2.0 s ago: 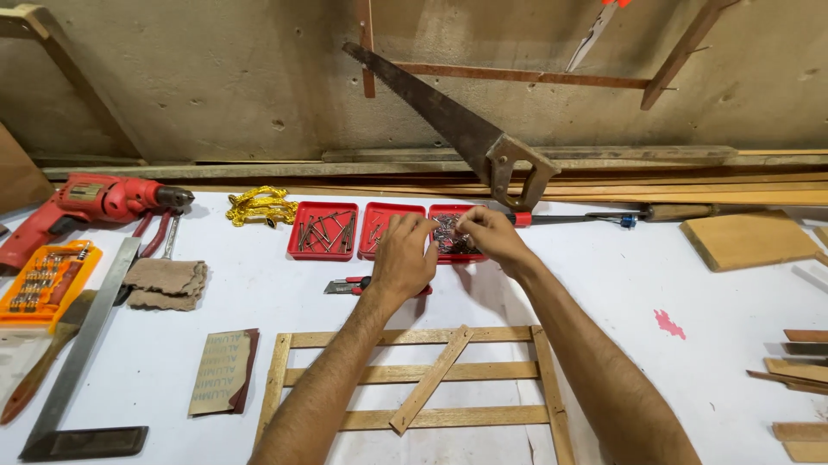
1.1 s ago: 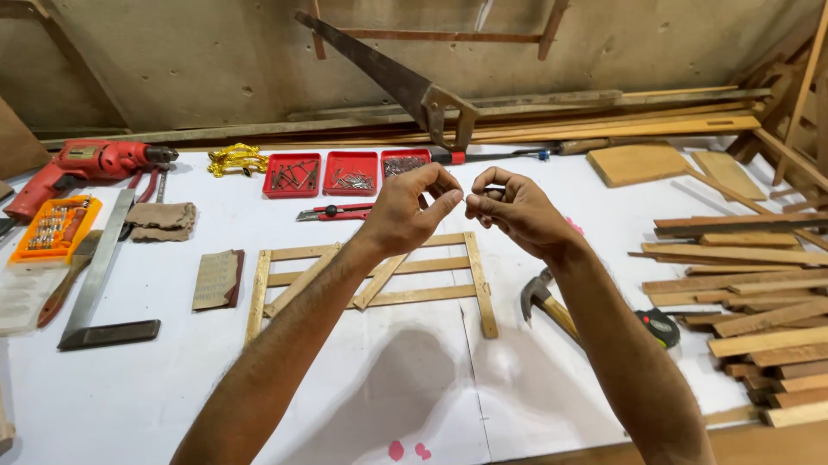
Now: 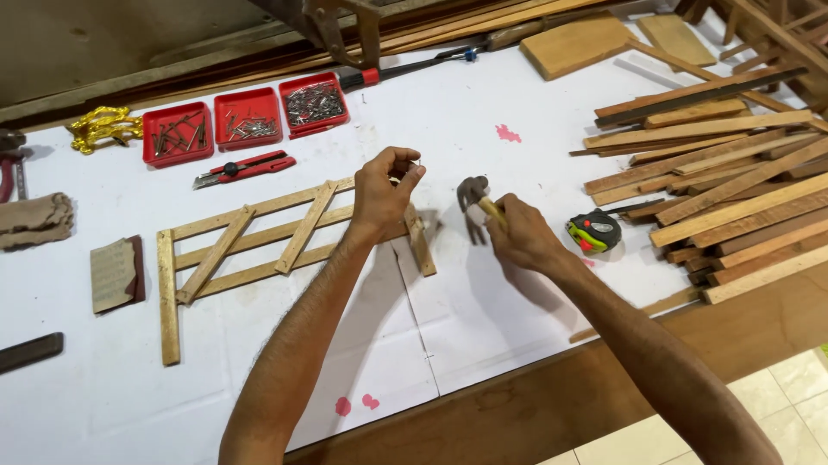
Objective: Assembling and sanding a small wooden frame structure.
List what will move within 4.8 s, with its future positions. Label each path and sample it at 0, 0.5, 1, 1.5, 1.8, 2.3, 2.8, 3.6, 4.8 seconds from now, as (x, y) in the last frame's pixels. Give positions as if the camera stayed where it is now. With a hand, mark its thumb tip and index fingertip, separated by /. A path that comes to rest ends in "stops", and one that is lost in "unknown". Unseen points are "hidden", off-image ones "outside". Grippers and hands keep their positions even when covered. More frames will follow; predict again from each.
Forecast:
claw hammer with wooden handle: (498, 220) (460, 210) (461, 214) (459, 217) (458, 217) (455, 217) (454, 216) (451, 209) (452, 229)
left hand: (424, 168)/(420, 160) (380, 191)/(378, 188) (389, 191)/(389, 189) (392, 194)/(391, 192) (394, 194)/(390, 193) (397, 195)/(392, 192) (395, 196)/(391, 196) (392, 201)/(390, 197) (403, 220)/(383, 177)
right hand: (488, 221)/(498, 213) (432, 184)/(429, 193) (435, 184)/(431, 199) (428, 191)/(428, 198) (427, 194)/(429, 205) (427, 196)/(427, 198) (427, 195)/(429, 196) (427, 185)/(424, 193) (423, 207)/(430, 222)

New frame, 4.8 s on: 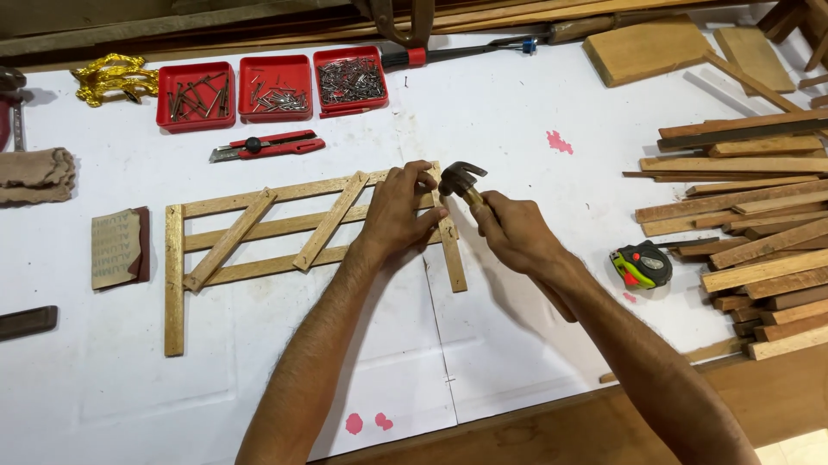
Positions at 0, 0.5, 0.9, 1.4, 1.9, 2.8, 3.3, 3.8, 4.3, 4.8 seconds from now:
claw hammer with wooden handle: (505, 235) (499, 234) (501, 226) (505, 232) (567, 244) (538, 248) stops
black and green tape measure: (640, 266) (640, 266) (640, 266) (640, 266) (640, 266) (617, 254) (636, 235) (435, 230) (377, 212) (375, 208)
left hand: (447, 214)/(431, 164) (446, 212)/(432, 166) (448, 212)/(434, 165) (450, 214)/(435, 167) (520, 223)/(521, 172) (601, 245)/(610, 224) (610, 222)/(616, 204) (386, 221)/(375, 201) (244, 219)/(240, 207) (248, 217)/(243, 210)
right hand: (476, 206)/(479, 222) (472, 210)/(474, 216) (478, 210)/(479, 218) (479, 211)/(478, 221) (538, 218)/(549, 206) (606, 261)/(623, 227) (600, 255)/(634, 214) (405, 266)/(409, 211) (349, 238)/(373, 206) (357, 230)/(365, 196)

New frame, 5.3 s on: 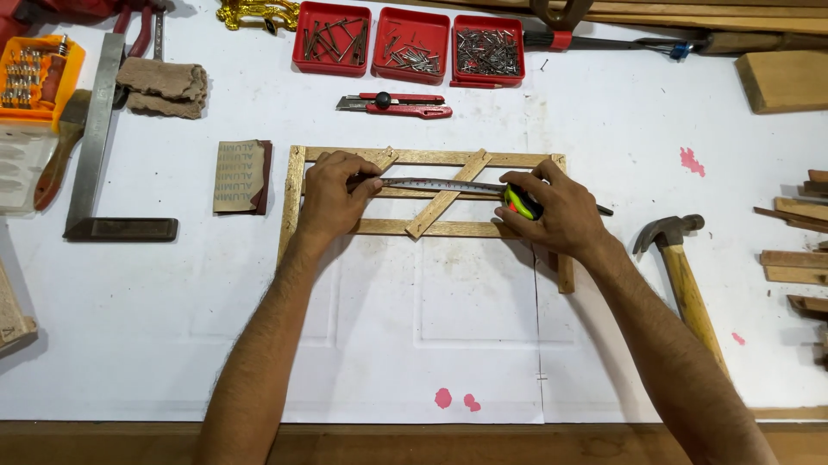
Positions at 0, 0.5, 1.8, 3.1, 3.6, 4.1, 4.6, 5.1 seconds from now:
claw hammer with wooden handle: (686, 287) (686, 287) (686, 287) (686, 287) (686, 287) (686, 287) (686, 287) (701, 318)
black and green tape measure: (523, 200) (588, 197) (591, 210) (158, 160) (162, 156) (160, 176) stops
left hand: (381, 184)/(378, 174) (448, 184)/(443, 176) (468, 185)/(461, 176) (128, 188)/(115, 162) (134, 180)/(110, 148) (217, 195)/(198, 148) (424, 220)/(409, 195) (603, 266)/(600, 238)
right hand: (499, 215)/(510, 181) (563, 208)/(564, 179) (564, 226)/(583, 191) (154, 191)/(113, 146) (167, 191)/(140, 148) (263, 190)/(254, 172) (492, 204)/(485, 188) (673, 255)/(704, 244)

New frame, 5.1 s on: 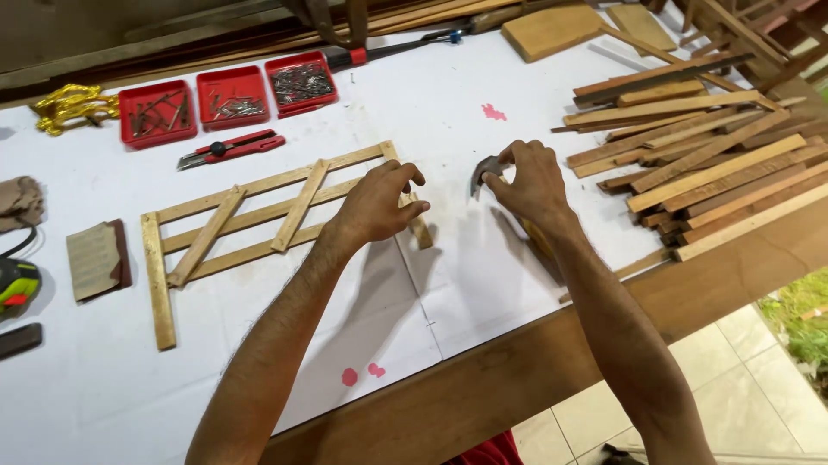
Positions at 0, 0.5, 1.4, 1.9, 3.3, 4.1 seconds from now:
claw hammer with wooden handle: (520, 217) (499, 194) (469, 220) (487, 198) (545, 203) (545, 203)
left hand: (428, 207)/(420, 186) (390, 207)/(374, 166) (406, 236)/(381, 185) (415, 233)/(390, 185) (187, 247)/(164, 219) (105, 273)/(25, 273)
right hand: (488, 180)/(505, 163) (485, 181)/(494, 185) (428, 203)/(433, 202) (460, 185)/(464, 171) (228, 251)/(226, 229) (124, 273)/(128, 255)

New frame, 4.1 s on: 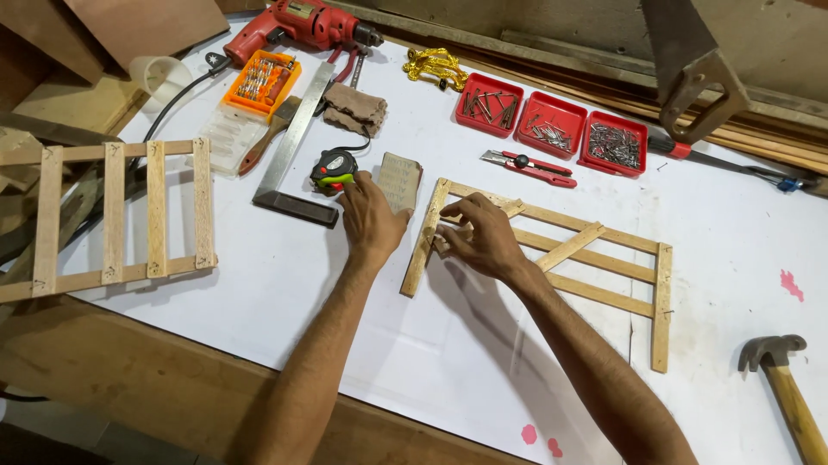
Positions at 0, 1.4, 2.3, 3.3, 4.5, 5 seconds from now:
folded sandpaper sheet: (396, 185) (675, 241) (637, 270) (599, 255) (561, 257) (558, 270)
left hand: (409, 213)/(369, 180) (693, 329)/(704, 263) (642, 214)/(594, 264) (614, 254)/(600, 217) (548, 275)/(558, 256) (546, 286)/(548, 269)
right hand: (439, 231)/(446, 217) (750, 248)/(725, 224) (699, 283)/(680, 291) (634, 287)/(610, 260) (575, 295)/(568, 262) (576, 302)/(568, 270)

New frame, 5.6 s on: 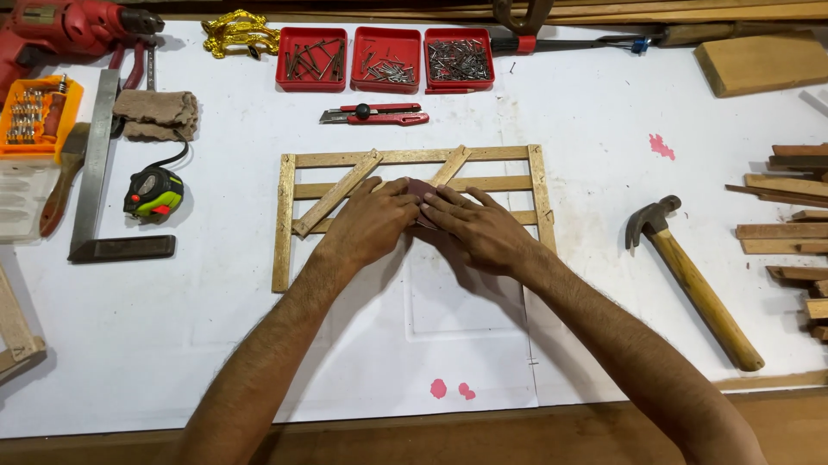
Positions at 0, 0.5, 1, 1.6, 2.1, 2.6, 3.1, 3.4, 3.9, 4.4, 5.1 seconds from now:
folded sandpaper sheet: (422, 201) (431, 200) (433, 201) (472, 208) (507, 267) (331, 352) (176, 213) (175, 195) (187, 192) (182, 204) (204, 227)
left hand: (403, 219)/(411, 213) (418, 237)/(421, 209) (411, 218)/(418, 213) (443, 157)/(436, 162) (453, 180)/(478, 195) (311, 297)/(313, 286) (208, 211)/(183, 217) (233, 233)/(207, 216) (242, 231)/(225, 213) (234, 239)/(220, 221) (411, 222)/(401, 201)
right hand: (461, 239)/(424, 207) (448, 236)/(436, 203) (471, 230)/(438, 206) (501, 180)/(480, 163) (531, 218)/(500, 194) (361, 198)/(362, 241) (214, 154)/(214, 162) (221, 166)/(219, 155) (230, 176)/(230, 162) (227, 198)/(220, 171) (447, 215)/(453, 193)

